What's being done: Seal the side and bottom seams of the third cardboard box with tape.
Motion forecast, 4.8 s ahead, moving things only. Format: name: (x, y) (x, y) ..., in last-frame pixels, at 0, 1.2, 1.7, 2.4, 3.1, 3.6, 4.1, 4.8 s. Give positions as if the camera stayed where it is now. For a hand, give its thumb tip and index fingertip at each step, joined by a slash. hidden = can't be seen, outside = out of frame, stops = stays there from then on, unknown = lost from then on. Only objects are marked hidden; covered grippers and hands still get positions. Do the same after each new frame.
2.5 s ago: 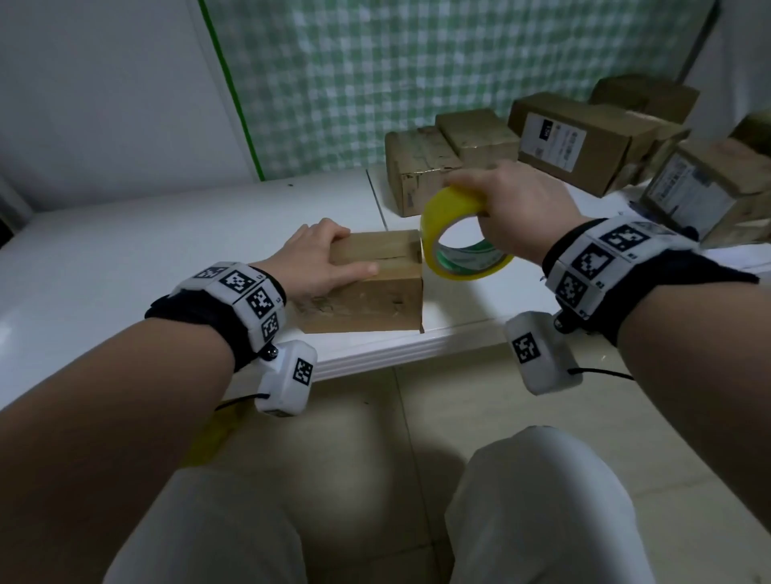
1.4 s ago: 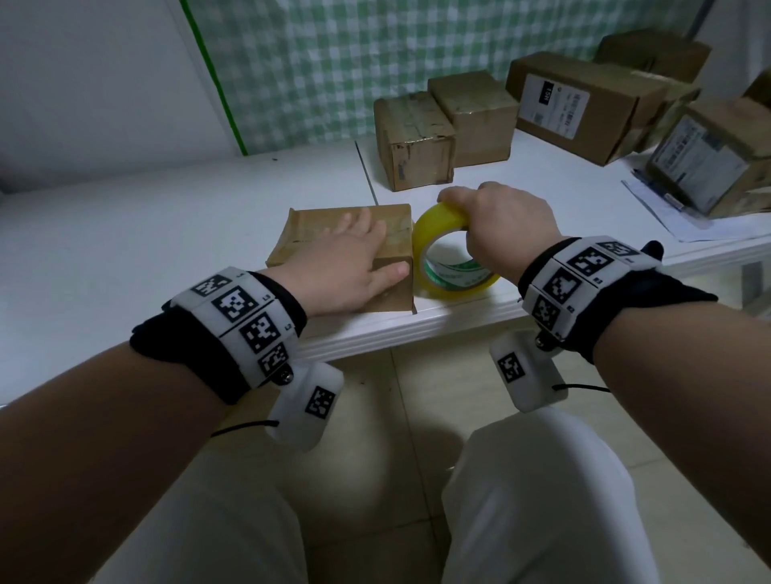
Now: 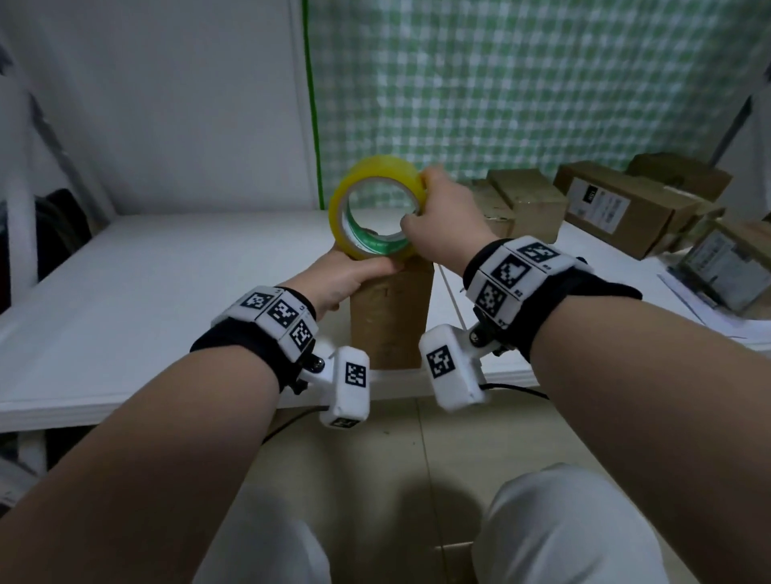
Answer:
small brown cardboard box: (392, 308) (381, 299) (336, 324) (367, 337) (388, 326) (395, 333) (395, 330) (400, 325)
yellow packing tape roll: (378, 210) (458, 264) (324, 236) (343, 263) (435, 259) (434, 259) (448, 250) (492, 296)
left hand: (410, 260)/(388, 242) (386, 254)/(369, 233) (325, 300)/(330, 256) (353, 321)/(336, 290) (360, 314)/(347, 285) (415, 310)/(389, 280) (418, 315)/(390, 282) (422, 315)/(388, 280)
right hand: (411, 213)/(419, 196) (486, 252)/(478, 245) (333, 219)/(335, 180) (377, 246)/(373, 235) (463, 236)/(449, 222) (468, 251)/(457, 233) (481, 230)/(465, 210) (517, 273)/(498, 257)

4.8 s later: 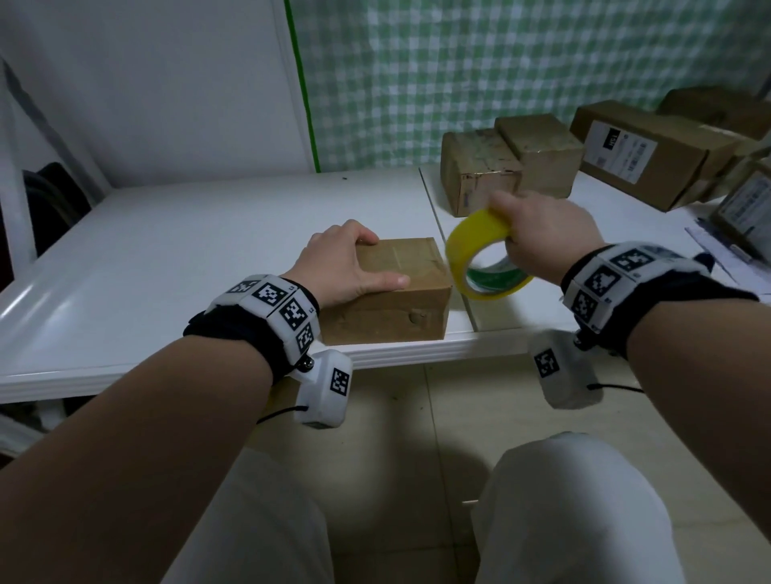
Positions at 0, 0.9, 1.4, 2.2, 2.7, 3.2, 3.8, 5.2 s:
small brown cardboard box: (387, 290) (376, 292) (355, 286) (356, 291) (356, 290) (356, 295) (341, 297) (341, 297)
yellow packing tape roll: (489, 256) (482, 303) (397, 363) (400, 410) (392, 403) (392, 403) (370, 416) (352, 405)
small teal box cutter: hidden hidden hidden hidden (446, 418) (444, 421) (422, 425) (363, 336)
left hand: (409, 280)/(376, 243) (438, 315)/(426, 239) (353, 328)/(401, 273) (382, 290)/(383, 255) (392, 303)/(388, 251) (356, 319)/(374, 262) (363, 369)/(373, 367) (347, 355)/(360, 353)
right hand: (516, 230)/(495, 213) (494, 288)/(498, 266) (395, 369)/(397, 360) (382, 377)/(406, 401) (371, 365)/(397, 392) (381, 361)/(394, 386) (358, 374)/(364, 392) (345, 338)/(363, 330)

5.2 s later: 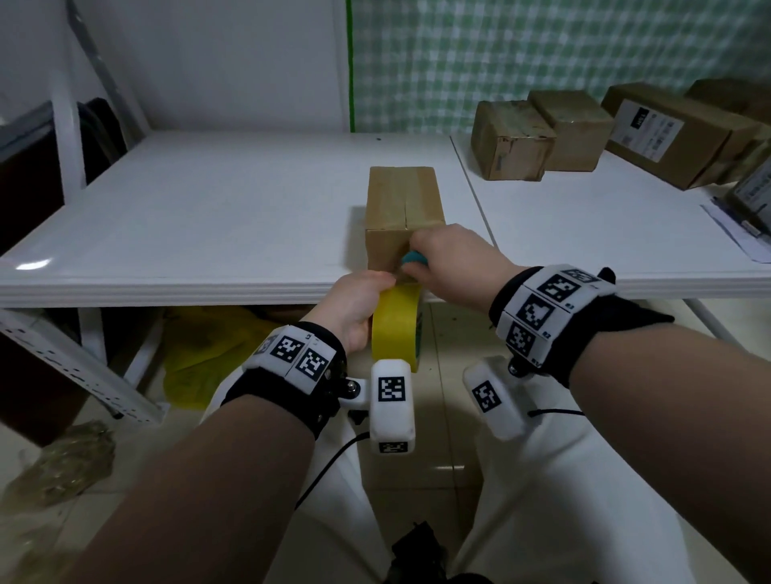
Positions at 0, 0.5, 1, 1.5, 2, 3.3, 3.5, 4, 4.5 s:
yellow packing tape roll: (396, 324) (391, 320) (388, 320) (373, 320) (373, 319) (387, 318) (388, 317) (303, 262) (298, 243)
small teal box cutter: (414, 259) (396, 265) (444, 272) (459, 283) (442, 269) (444, 259) (443, 255) (462, 222) (458, 206)
left hand: (396, 279)/(405, 280) (395, 278)/(406, 276) (396, 275)/(395, 275) (389, 277)/(391, 277) (394, 278)/(399, 281) (398, 276)/(410, 262) (397, 279)/(410, 271) (325, 222)/(338, 216) (344, 229)/(343, 219)
right hand: (400, 257)/(414, 256) (394, 254)/(399, 254) (441, 268)/(445, 265) (449, 276)/(439, 276) (414, 278)/(402, 255) (412, 274)/(423, 259) (407, 271)/(420, 256) (427, 213)/(437, 208) (430, 194)/(424, 195)

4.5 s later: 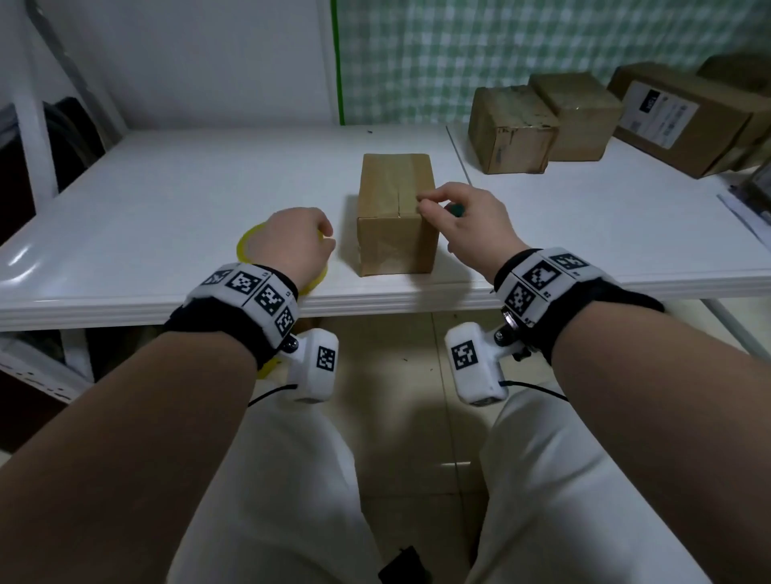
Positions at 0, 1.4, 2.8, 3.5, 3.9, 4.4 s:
small brown cardboard box: (398, 212) (405, 208) (478, 139) (547, 22) (532, 50) (527, 62)
small teal box cutter: (454, 210) (455, 220) (528, 207) hidden hidden (423, 189)
left hand: (331, 237)/(330, 226) (427, 236)/(375, 203) (435, 162)/(429, 128) (456, 124)/(455, 116) (421, 124)/(422, 122) (270, 237)/(262, 213)
right hand: (423, 197)/(418, 198) (427, 203)/(421, 204) (513, 133)/(507, 151) (529, 43)/(559, 36) (511, 75)/(524, 60) (417, 202)/(410, 190)

